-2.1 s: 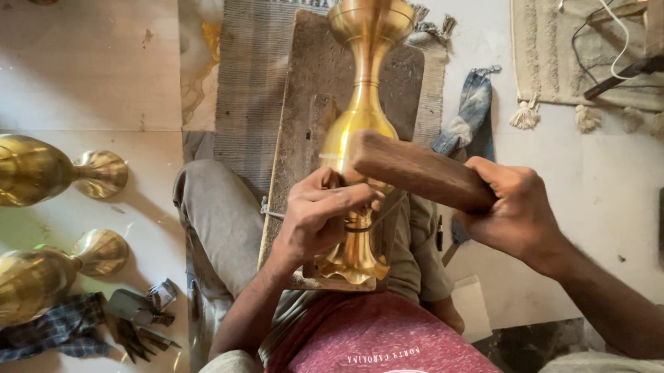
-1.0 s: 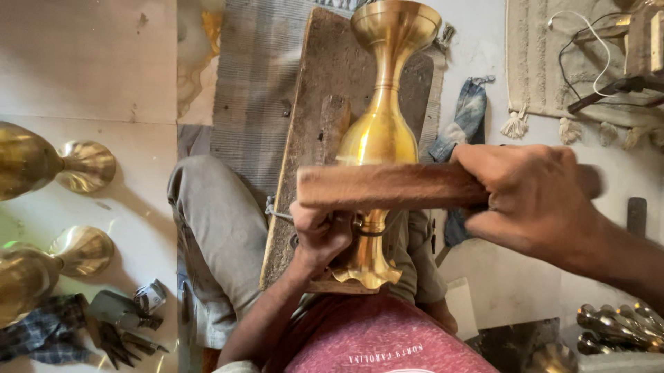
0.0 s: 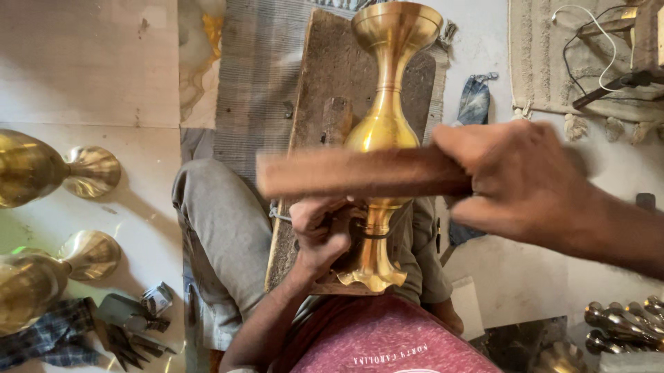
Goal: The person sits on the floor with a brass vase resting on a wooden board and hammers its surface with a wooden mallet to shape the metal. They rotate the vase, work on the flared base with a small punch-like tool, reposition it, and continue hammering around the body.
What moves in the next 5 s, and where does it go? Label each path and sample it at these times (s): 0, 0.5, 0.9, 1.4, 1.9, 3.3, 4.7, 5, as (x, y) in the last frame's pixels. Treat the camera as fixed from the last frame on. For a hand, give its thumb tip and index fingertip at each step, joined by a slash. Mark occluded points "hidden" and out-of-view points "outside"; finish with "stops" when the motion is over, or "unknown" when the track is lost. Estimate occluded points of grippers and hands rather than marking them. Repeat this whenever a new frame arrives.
wooden block mallet: (425, 171) (373, 280) (365, 313) (408, 221) (402, 229) (451, 199) (443, 192) (436, 161)
small metal punch: (342, 207) (322, 176) (319, 213) (348, 209) (381, 199) (379, 201) hidden (368, 189)
brass vase with fluted rim: (382, 138) (382, 138) (383, 153) (362, 139) (376, 143) stops
left hand: (345, 211)/(350, 196) (334, 194)/(323, 176) (318, 215)/(307, 201) (361, 220)/(347, 193) (351, 212)/(389, 194) (347, 213)/(387, 193) (345, 200)/(369, 192) (357, 194)/(369, 183)
right hand: (460, 196)/(463, 178) (407, 289)/(389, 259) (384, 308)/(391, 279) (372, 249)/(378, 247) (388, 255)/(396, 246) (435, 221)/(445, 214) (463, 201)/(468, 186) (459, 205)/(469, 175)

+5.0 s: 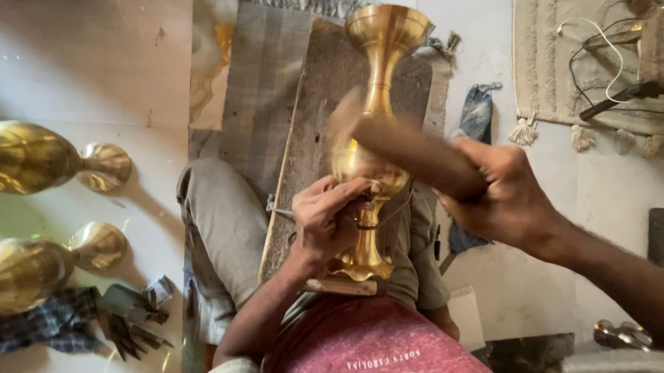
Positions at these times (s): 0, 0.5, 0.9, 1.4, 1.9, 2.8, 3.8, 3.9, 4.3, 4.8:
wooden block mallet: (431, 164) (425, 164) (436, 168) (385, 213) (434, 248) (395, 224) (421, 193) (428, 191) (430, 172) (478, 198)
small metal punch: (365, 190) (358, 193) (353, 194) (338, 203) (321, 213) (377, 202) (371, 201) (372, 202) (363, 193) (296, 189)
brass vase with fluted rim: (368, 155) (368, 155) (368, 155) (368, 155) (364, 142) (374, 146) stops
left hand: (354, 195)/(366, 183) (347, 190)/(361, 183) (340, 195)/(354, 185) (323, 192)/(314, 173) (328, 216)/(304, 196) (352, 215)/(383, 193) (335, 212)/(380, 188) (336, 211)/(379, 191) (334, 206)/(364, 187) (300, 193)/(289, 171)
right hand: (453, 207)/(463, 178) (460, 208)/(456, 179) (467, 191)/(470, 173) (433, 258)/(420, 219) (418, 266)/(397, 245) (391, 253)/(403, 242) (425, 221)/(442, 215) (430, 220)/(442, 211) (440, 212)/(450, 194) (397, 227)/(404, 236)

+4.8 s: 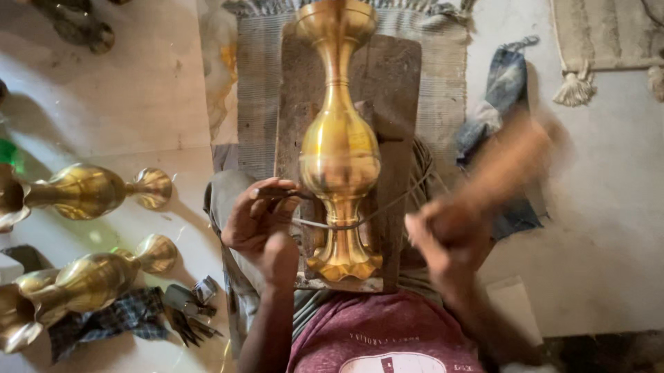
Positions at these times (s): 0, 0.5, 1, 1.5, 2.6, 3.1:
wooden block mallet: (493, 178) (438, 231) (415, 228) (410, 225) (486, 191) (436, 234)
small metal punch: (285, 194) (374, 146) (325, 122) (378, 173) (375, 183) (386, 192)
left hand: (293, 196)/(274, 178) (366, 162)/(373, 122) (336, 146)/(334, 108) (359, 184)/(382, 157) (338, 199)/(368, 172) (355, 203)/(382, 177)
right hand: (406, 217)/(413, 226) (396, 253)/(404, 249) (395, 263)/(404, 257) (402, 256)/(417, 254) (443, 236)/(452, 231) (428, 260)/(439, 256)

